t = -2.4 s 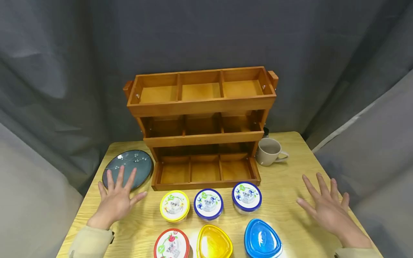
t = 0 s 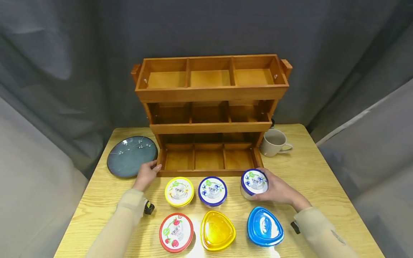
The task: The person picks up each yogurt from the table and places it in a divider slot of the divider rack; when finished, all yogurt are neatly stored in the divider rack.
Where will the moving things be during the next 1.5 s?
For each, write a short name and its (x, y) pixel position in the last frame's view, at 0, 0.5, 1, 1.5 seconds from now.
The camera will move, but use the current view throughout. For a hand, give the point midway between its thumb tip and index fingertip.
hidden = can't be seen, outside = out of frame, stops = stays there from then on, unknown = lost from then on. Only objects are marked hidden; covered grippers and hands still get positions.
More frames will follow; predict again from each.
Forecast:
round yogurt tub with dark blue rimmed lid: (254, 183) (275, 181) (281, 151) (237, 79)
right hand: (260, 180) (280, 177) (286, 151) (241, 79)

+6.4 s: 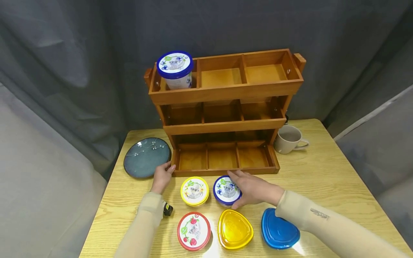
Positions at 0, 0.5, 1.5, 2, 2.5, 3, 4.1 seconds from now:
round yogurt tub with dark blue rimmed lid: (227, 191) (227, 191) (228, 188) (235, 184) (243, 178) (259, 127) (222, 59)
right hand: (234, 187) (233, 188) (235, 186) (242, 181) (249, 175) (267, 127) (229, 53)

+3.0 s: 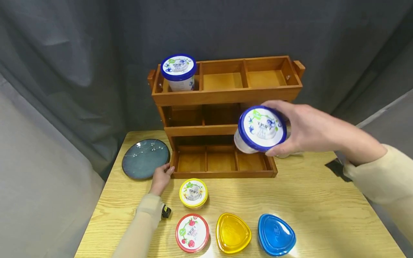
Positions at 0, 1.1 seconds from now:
round yogurt tub with dark blue rimmed lid: (261, 130) (225, 63)
right hand: (268, 129) (232, 58)

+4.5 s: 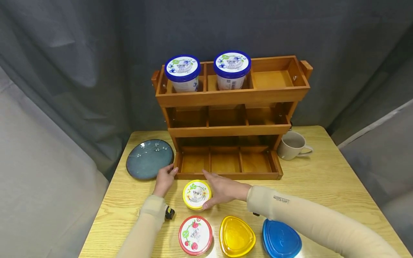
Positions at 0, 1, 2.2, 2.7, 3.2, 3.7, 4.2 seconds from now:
round yogurt tub with yellow rimmed lid: (197, 195) (197, 194) (208, 184) (241, 174) (278, 159) (301, 123) hidden
right hand: (208, 186) (204, 188) (215, 181) (248, 171) (282, 158) (307, 124) unknown

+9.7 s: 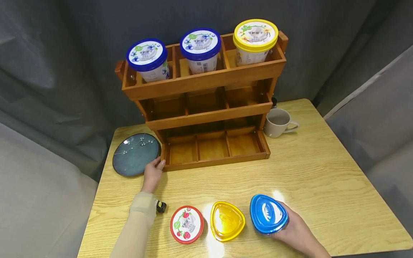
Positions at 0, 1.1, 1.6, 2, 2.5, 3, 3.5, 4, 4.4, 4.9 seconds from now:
yogurt cup with blue triangular lid: (268, 214) (271, 153) (237, 146) (204, 144) (181, 144) (176, 143) (178, 145) (179, 148) (177, 150) (179, 147)
right hand: (271, 215) (273, 154) (240, 148) (209, 146) (188, 145) (183, 143) (185, 145) (184, 146) (177, 145) (179, 140)

